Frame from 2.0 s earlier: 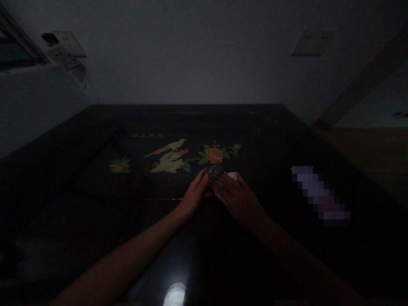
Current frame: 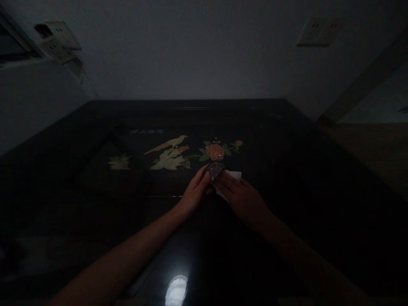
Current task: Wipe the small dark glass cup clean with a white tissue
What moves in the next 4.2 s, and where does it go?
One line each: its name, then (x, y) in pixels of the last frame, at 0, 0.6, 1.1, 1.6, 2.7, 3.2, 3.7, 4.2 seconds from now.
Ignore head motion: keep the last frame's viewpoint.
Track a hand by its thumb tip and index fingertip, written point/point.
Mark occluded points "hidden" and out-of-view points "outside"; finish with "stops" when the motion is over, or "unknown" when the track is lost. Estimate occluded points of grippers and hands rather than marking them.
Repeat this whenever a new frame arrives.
white tissue: (229, 181) (227, 182) (222, 189) (219, 187) (228, 182) (223, 187) stops
right hand: (226, 192)/(212, 184) (217, 195)/(207, 183) (223, 189)/(211, 182) (216, 196)/(208, 182) (229, 193)/(212, 184) (222, 199)/(208, 186) (225, 187)/(216, 181) (224, 198)/(209, 186)

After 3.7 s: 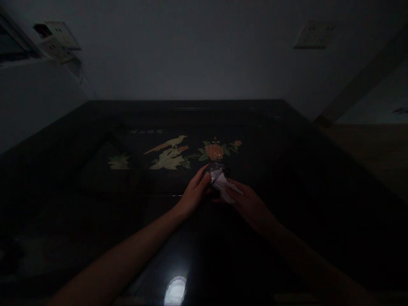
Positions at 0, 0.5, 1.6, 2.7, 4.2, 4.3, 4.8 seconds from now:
right hand: (224, 185)/(215, 180) (223, 197)/(208, 185) (218, 198)/(206, 184) (225, 193)/(208, 184) (217, 191)/(209, 182) (216, 194)/(208, 182) (225, 194)/(210, 186)

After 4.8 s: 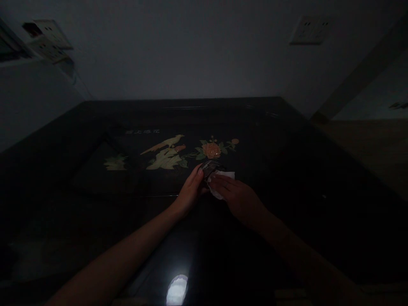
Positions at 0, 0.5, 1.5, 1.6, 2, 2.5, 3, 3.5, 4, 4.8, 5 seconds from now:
white tissue: (222, 182) (223, 182) (223, 185) (220, 187) (219, 182) (224, 182) (221, 184) (221, 186) (215, 186) (225, 182) (223, 182)
right hand: (223, 192)/(207, 184) (221, 193)/(206, 182) (220, 185)/(212, 177) (215, 188)/(208, 178) (217, 195)/(203, 184) (223, 191)/(209, 181) (220, 196)/(204, 183) (221, 185)/(212, 178) (213, 194)/(202, 184) (223, 190)/(210, 181) (223, 192)/(208, 182)

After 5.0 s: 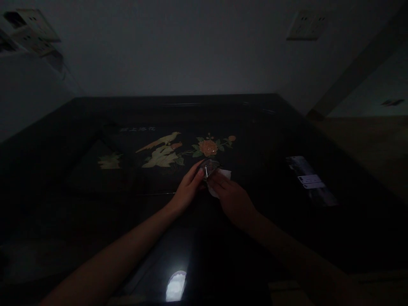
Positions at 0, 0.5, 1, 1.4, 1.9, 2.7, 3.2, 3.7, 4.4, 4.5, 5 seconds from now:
white tissue: (220, 179) (213, 184) (219, 183) (217, 183) (222, 179) (214, 184) (219, 184) (214, 182) (223, 179) (222, 179) (214, 183)
right hand: (220, 189)/(205, 179) (210, 188)/(201, 183) (214, 182)/(207, 177) (215, 192)/(201, 183) (219, 188)/(206, 178) (210, 188)/(201, 182) (216, 182)/(209, 176) (211, 191)/(200, 184) (220, 189)/(205, 178) (220, 189)/(205, 178) (211, 188)/(200, 182)

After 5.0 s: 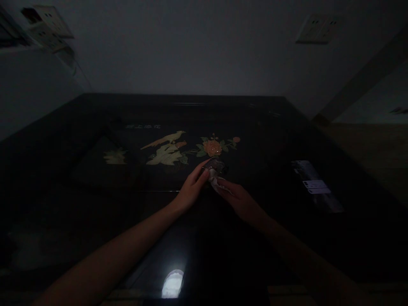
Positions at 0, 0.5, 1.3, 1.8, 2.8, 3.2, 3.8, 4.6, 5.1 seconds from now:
small dark glass cup: (217, 169) (216, 169) (216, 169) (216, 169) (215, 169) (215, 169) (213, 168) (211, 167) (207, 170)
white tissue: (218, 183) (223, 183) (225, 180) (218, 184) (225, 179) (221, 181) (226, 180) (228, 172) (226, 176)
left hand: (209, 170)/(213, 160) (208, 170)/(212, 160) (210, 170)/(213, 159) (210, 170)/(214, 160) (209, 169)/(213, 159) (210, 169)/(213, 160) (207, 168)/(212, 160) (220, 183)/(214, 168) (207, 171)/(215, 169)
right hand: (215, 188)/(204, 182) (219, 182)/(210, 175) (223, 190)/(208, 181) (214, 187)/(203, 184) (224, 188)/(209, 180) (220, 193)/(205, 180) (224, 178)/(216, 172) (235, 181)/(218, 169) (223, 188)/(205, 179)

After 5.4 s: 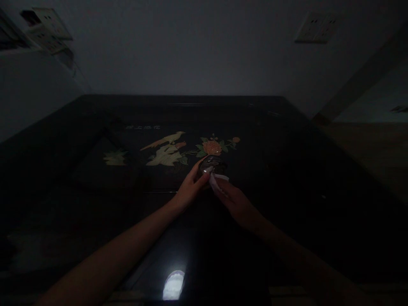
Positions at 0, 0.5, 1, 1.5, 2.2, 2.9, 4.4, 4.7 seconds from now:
white tissue: (219, 182) (221, 180) (227, 174) (223, 180) (220, 179) (228, 177) (228, 176) (222, 181)
right hand: (213, 191)/(203, 177) (218, 187)/(206, 179) (224, 184)/(210, 176) (220, 191)/(205, 179) (218, 190)/(204, 179) (224, 187)/(208, 179) (222, 188)/(209, 179) (220, 192)/(205, 181)

